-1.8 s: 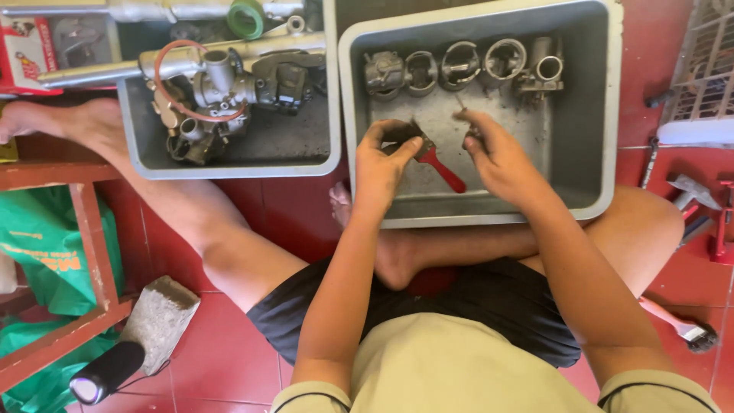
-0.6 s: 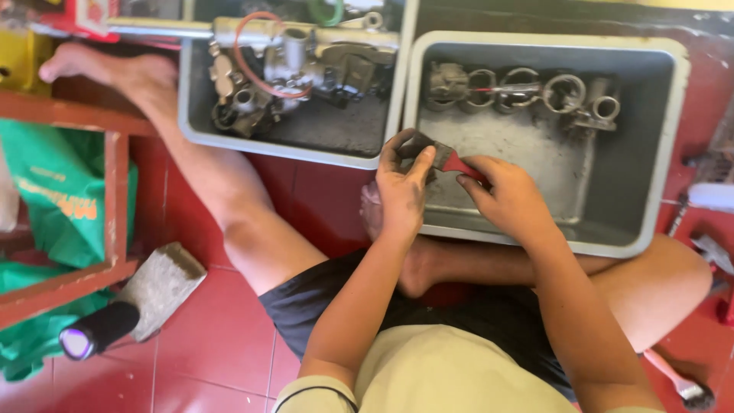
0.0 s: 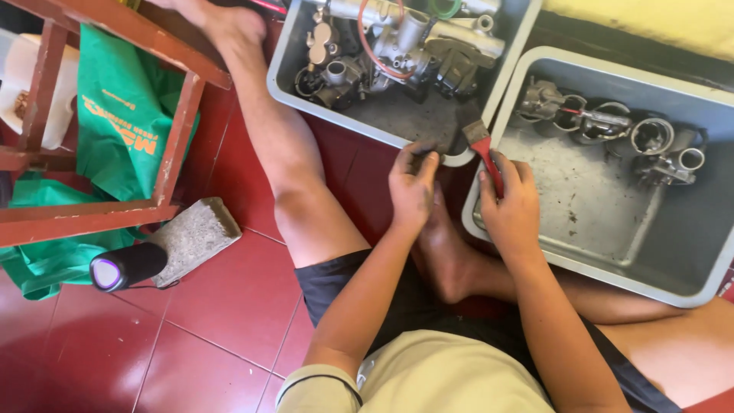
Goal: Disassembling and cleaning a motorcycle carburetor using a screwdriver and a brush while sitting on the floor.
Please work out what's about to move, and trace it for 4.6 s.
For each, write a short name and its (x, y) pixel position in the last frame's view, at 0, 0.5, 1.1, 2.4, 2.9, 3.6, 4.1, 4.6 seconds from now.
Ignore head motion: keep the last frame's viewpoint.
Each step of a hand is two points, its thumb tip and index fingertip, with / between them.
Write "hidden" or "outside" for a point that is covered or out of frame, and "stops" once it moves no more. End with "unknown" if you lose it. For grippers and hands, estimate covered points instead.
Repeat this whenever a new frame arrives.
red-handled paintbrush: (483, 149) (471, 134) hidden (474, 161) stops
metal carburetor body: (404, 48) (404, 48) (402, 65) (459, 183) (476, 197) (486, 258) (480, 286) (466, 282)
orange rubber hose: (372, 48) (372, 48) (371, 53) (509, 149) (532, 162) (532, 228) hidden hidden
small dark scouring pad: (422, 155) hidden hidden hidden hidden hidden (477, 199) (477, 199)
left hand: (432, 154)/(428, 144) (411, 150)/(423, 133) (357, 133)/(393, 108) (421, 174)/(444, 170) (438, 172)/(460, 185) (477, 282)/(473, 242) (440, 267)/(464, 267) (457, 243)/(468, 269)
right hand: (483, 176)/(492, 154) (452, 166)/(462, 143) (403, 121)/(426, 68) (496, 197)/(485, 194) (508, 192)/(491, 212) (516, 214)/(517, 196) (476, 240)/(500, 258) (490, 250)/(525, 277)

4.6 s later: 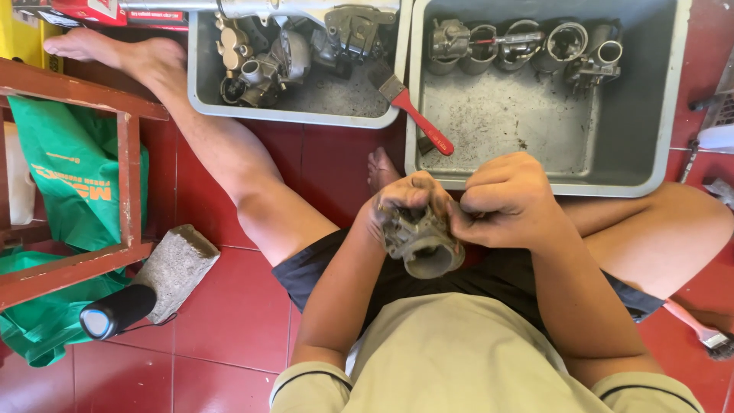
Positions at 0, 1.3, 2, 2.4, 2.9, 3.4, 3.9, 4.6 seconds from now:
red-handled paintbrush: (413, 111) (413, 111) (413, 111) (418, 113) (563, 112) (530, 168) (523, 180) (525, 168)
metal carburetor body: (421, 237) (376, 180) (420, 151) (410, 174) (426, 152) (426, 157) (431, 161) (432, 161)
orange rubber hose: hidden (489, 256) (531, 108) (525, 107) stops
left hand: (419, 196)/(436, 219) (336, 162)/(360, 161) (405, 177)/(416, 158) (391, 177)/(402, 174) (441, 190)/(399, 141) (462, 179)/(410, 128) (456, 182)/(418, 133) (456, 177)/(418, 132)
right hand: (441, 198)/(481, 219) (516, 142)/(520, 157) (551, 100)/(575, 69) (423, 141)/(428, 139) (522, 182)/(550, 134) (511, 182)/(499, 147) (497, 165)/(498, 193) (499, 150)/(497, 174)

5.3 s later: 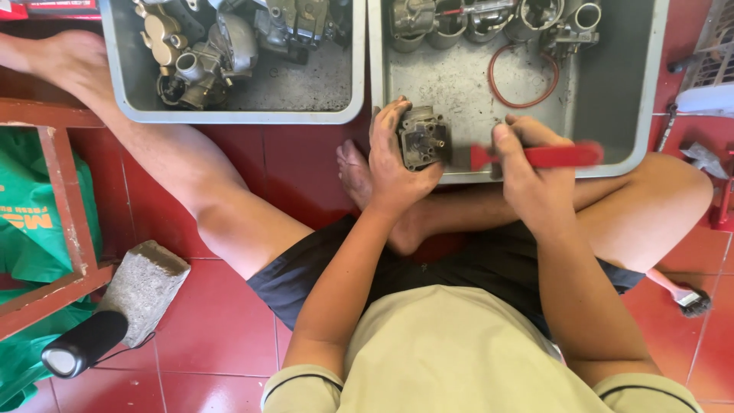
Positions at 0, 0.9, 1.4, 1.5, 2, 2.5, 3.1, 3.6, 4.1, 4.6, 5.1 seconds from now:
red-handled paintbrush: (516, 156) (497, 169) (479, 166) (470, 169) (479, 168) (495, 168) (478, 167) (476, 173) (518, 168) (543, 129) (528, 155)
metal carburetor body: (423, 138) (425, 134) (420, 135) (421, 134) (424, 135) (426, 134) (420, 135) (420, 135) (420, 134) (436, 150) (430, 137)
left hand: (446, 153)/(407, 106) (438, 157)/(417, 102) (438, 148)/(401, 102) (450, 152)/(399, 102) (445, 151)/(411, 104) (440, 153)/(412, 101) (439, 151)/(407, 103) (445, 149)/(404, 107) (443, 156)/(403, 97) (458, 174)/(437, 111) (454, 165)/(420, 103)
right hand: (499, 130)/(498, 157) (464, 134)/(473, 171) (448, 136)/(461, 173) (434, 145)/(453, 176) (450, 147)/(462, 173) (465, 138)/(468, 171) (452, 143)/(454, 168) (442, 148)/(455, 176) (516, 142)/(497, 162) (520, 105)/(508, 129) (515, 128)/(501, 153)

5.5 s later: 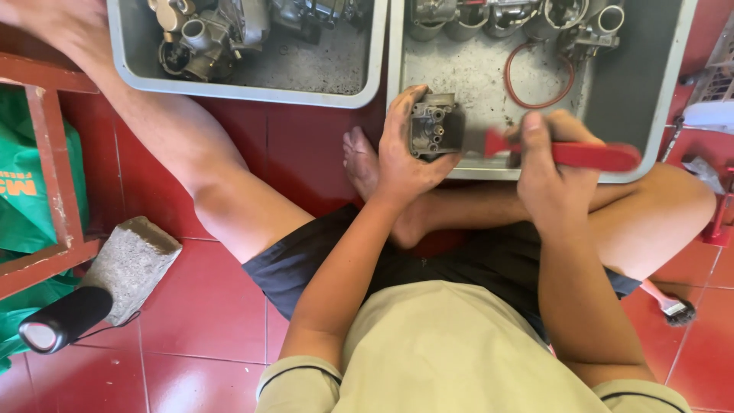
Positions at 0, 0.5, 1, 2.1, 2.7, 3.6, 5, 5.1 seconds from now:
red-handled paintbrush: (539, 150) (533, 150) (535, 152) (535, 91) (537, 78) stops
small red screwdriver: (499, 2) (499, 2) (499, 2) (499, 2) (507, 7) (447, 165) (443, 179) (445, 179)
metal carburetor body: (435, 126) (434, 128) (437, 129) (466, 91) (454, 92) (418, 131) stops
left hand: (458, 153)/(421, 89) (456, 150)/(421, 93) (460, 152)/(423, 92) (479, 118)/(454, 63) (481, 114)/(450, 58) (461, 132)/(399, 110) (451, 141)/(403, 118) (451, 142)/(405, 115)
right hand: (532, 120)/(520, 136) (521, 123)/(510, 138) (534, 123)/(520, 132) (530, 86)/(548, 112) (524, 25)/outside (456, 192)/(441, 178) (446, 204)/(440, 157) (448, 202)/(442, 156)

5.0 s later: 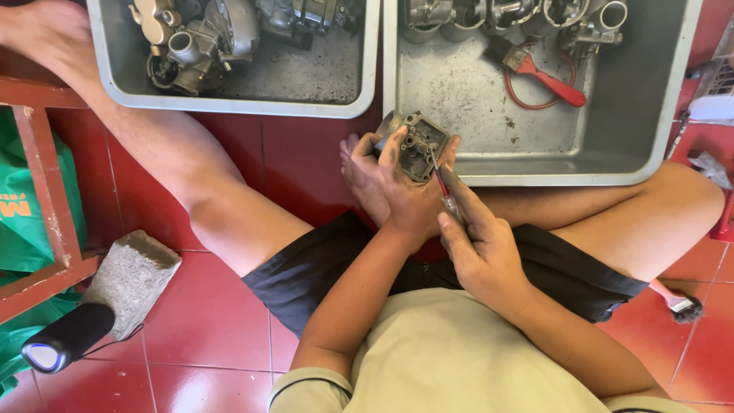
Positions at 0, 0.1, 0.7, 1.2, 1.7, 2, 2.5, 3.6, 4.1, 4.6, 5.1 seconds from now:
small red screwdriver: (446, 192) (448, 192) (452, 188) (490, 182) (486, 177) (481, 181) (472, 183) (521, 189) outside outside outside
metal carburetor body: (415, 146) (416, 145) (419, 141) (432, 154) (438, 173) (436, 176) (433, 174) (442, 158) outside outside outside
long gray-handled screwdriver: (715, 231) (715, 231) (715, 231) (715, 231) (715, 231) (715, 231) (715, 231) (715, 231) (715, 231) (715, 231) (693, 248)
left hand: (453, 151)/(404, 129) (453, 152)/(406, 126) (454, 147)/(413, 120) (451, 173)/(438, 130) (440, 195)/(467, 160) (433, 199)/(464, 166) (428, 193)/(460, 157) (441, 181)/(468, 144) outside outside outside
right hand: (450, 216)/(443, 169) (452, 214)/(445, 167) (454, 212)/(448, 163) (515, 206)/(503, 177) (525, 180)/(498, 170) (519, 189)/(492, 179) (506, 199)/(475, 181) (534, 205)/(520, 191) outside (678, 245)/(702, 232) (697, 242)/(704, 253)

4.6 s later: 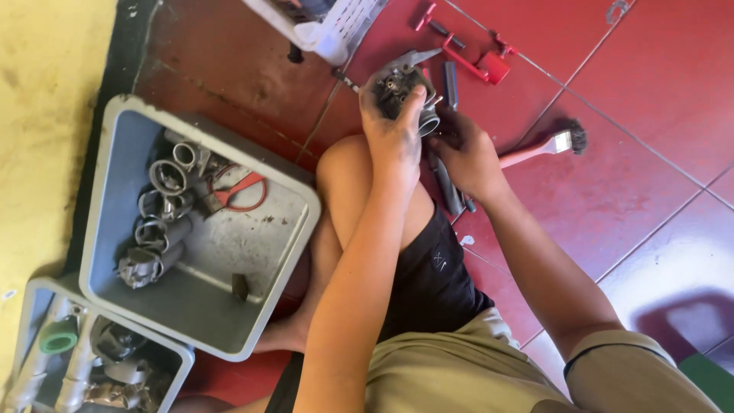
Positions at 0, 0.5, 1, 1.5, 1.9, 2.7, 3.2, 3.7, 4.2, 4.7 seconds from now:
small red screwdriver: (413, 99) (439, 81) hidden hidden hidden hidden hidden hidden hidden hidden
metal carburetor body: (405, 99) (412, 93) (407, 108) (227, 333) (225, 356) (211, 375) (216, 374) (213, 377) (219, 374) (215, 370)
long gray-handled screwdriver: (452, 103) (460, 116) (482, 102) (337, 208) (231, 275) (234, 271) (231, 272) (241, 256) (241, 251) (280, 228)
left hand: (420, 92)/(395, 69) (424, 87)/(400, 67) (429, 110)/(403, 81) (254, 323)/(213, 311) (241, 344)/(203, 352) (230, 362)/(199, 365) (239, 366)/(209, 357) (242, 373)/(213, 359) (251, 369)/(216, 356) (243, 349)/(194, 368)
right hand: (439, 145)/(441, 111) (453, 113)/(471, 106) (481, 98)/(489, 85) (331, 174)/(320, 167) (227, 261)/(217, 263) (206, 255)/(196, 229) (190, 248)/(193, 239) (203, 227)/(205, 222) (202, 219)/(208, 221) (255, 204)/(283, 201)

